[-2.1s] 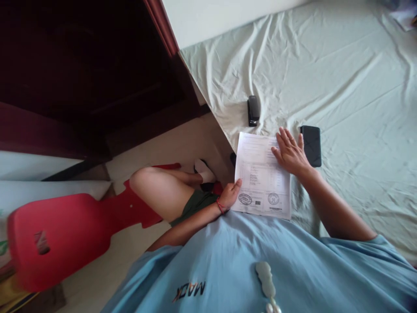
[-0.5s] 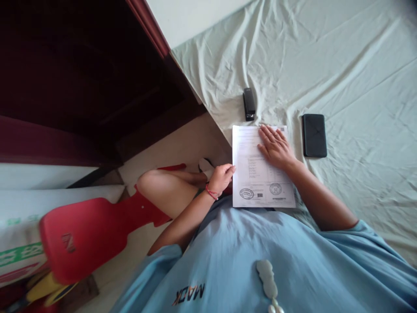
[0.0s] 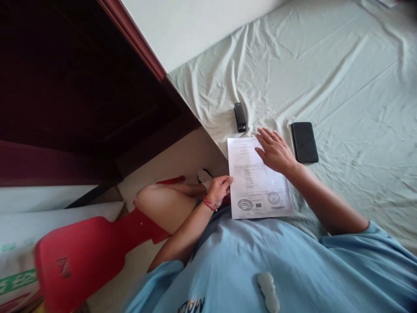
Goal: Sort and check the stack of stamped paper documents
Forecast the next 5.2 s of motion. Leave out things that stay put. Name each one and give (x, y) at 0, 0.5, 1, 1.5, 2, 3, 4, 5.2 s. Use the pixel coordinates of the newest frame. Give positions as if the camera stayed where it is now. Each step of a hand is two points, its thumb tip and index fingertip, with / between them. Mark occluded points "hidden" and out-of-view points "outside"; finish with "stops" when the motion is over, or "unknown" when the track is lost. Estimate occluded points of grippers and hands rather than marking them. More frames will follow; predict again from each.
stack of stamped white paper documents: (259, 177) (259, 176) (259, 176) (260, 176) (260, 176) (261, 175) (266, 172) (265, 174)
left hand: (237, 177)/(232, 186) (238, 177)/(232, 186) (233, 160)/(229, 172) (231, 161)/(227, 173) (232, 161)/(230, 172) (234, 164)/(233, 174) (244, 139)/(247, 143) (239, 138)/(242, 147)
right hand: (253, 150)/(250, 135) (231, 159)/(224, 149) (231, 159)/(224, 148) (253, 152)/(247, 139) (233, 158)/(229, 145) (257, 137)/(252, 132) (242, 134)/(234, 132) (241, 139)/(237, 141)

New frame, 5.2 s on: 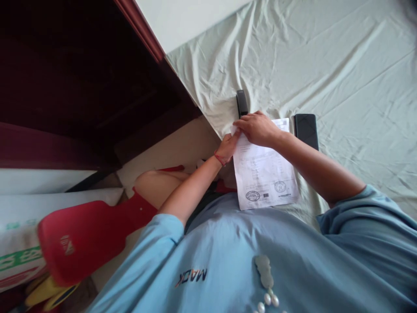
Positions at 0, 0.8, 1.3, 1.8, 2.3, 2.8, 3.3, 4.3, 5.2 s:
right hand: (242, 129)/(237, 131) (264, 126)/(261, 131) (292, 121)/(289, 124) (291, 135)/(286, 139) (290, 137)/(289, 141) (290, 138)/(289, 145) (287, 139)/(287, 146) (287, 130)/(292, 140) (287, 133)/(284, 134)

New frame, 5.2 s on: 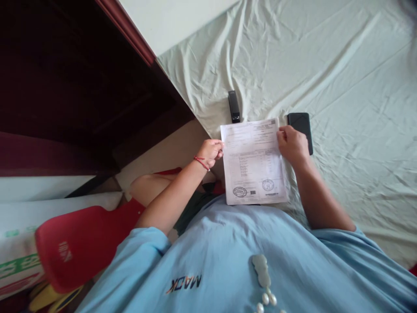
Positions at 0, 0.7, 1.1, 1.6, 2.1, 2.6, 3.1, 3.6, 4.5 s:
black smartphone: (300, 131) (298, 127) (298, 129) (292, 125) stops
right hand: (281, 133)/(278, 134) (287, 137)/(313, 123) (289, 137)/(305, 128) (291, 127)/(309, 114) (292, 138)/(289, 137) (311, 133)/(304, 136) (310, 127)/(303, 132) (290, 137)/(288, 133) (290, 136)/(286, 132)

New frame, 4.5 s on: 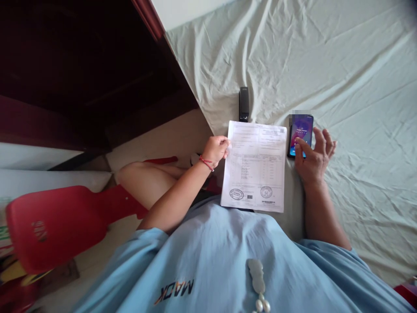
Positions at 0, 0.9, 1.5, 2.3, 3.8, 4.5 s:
black smartphone: (300, 136) (300, 136) (300, 136) (300, 136) (307, 135) (324, 143)
right hand: (296, 146)/(293, 141) (317, 144)/(311, 138) (330, 145)/(319, 145) (288, 158)/(311, 129) (292, 142)/(327, 126) (259, 149)/(251, 144)

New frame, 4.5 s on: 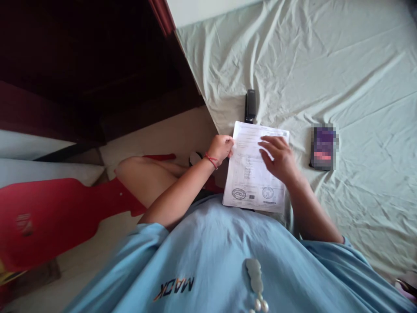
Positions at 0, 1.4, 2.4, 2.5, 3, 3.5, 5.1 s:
left hand: (233, 142)/(233, 148) (235, 140)/(231, 146) (250, 146)/(246, 138) (250, 147)/(246, 138) (249, 146)/(247, 139) (248, 148)/(248, 140) (245, 140)/(244, 150)
right hand: (262, 150)/(255, 145) (292, 145)/(282, 144) (283, 147)/(278, 144) (285, 146)/(283, 143) (286, 147)/(287, 142) (288, 145)/(278, 146) (256, 125)/(253, 131)

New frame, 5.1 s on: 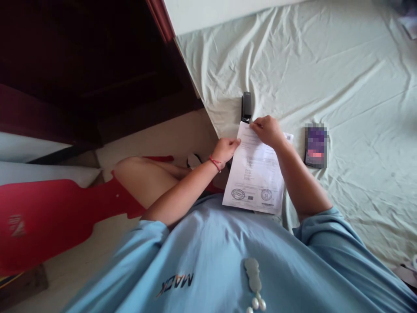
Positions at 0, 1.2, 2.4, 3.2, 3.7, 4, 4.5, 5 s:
right hand: (252, 125)/(250, 131) (245, 90)/(244, 85) (231, 94)/(234, 85) (268, 89)/(264, 80) (275, 132)/(272, 136) (287, 134)/(283, 132) (284, 151)/(284, 154) (287, 150)/(287, 154)

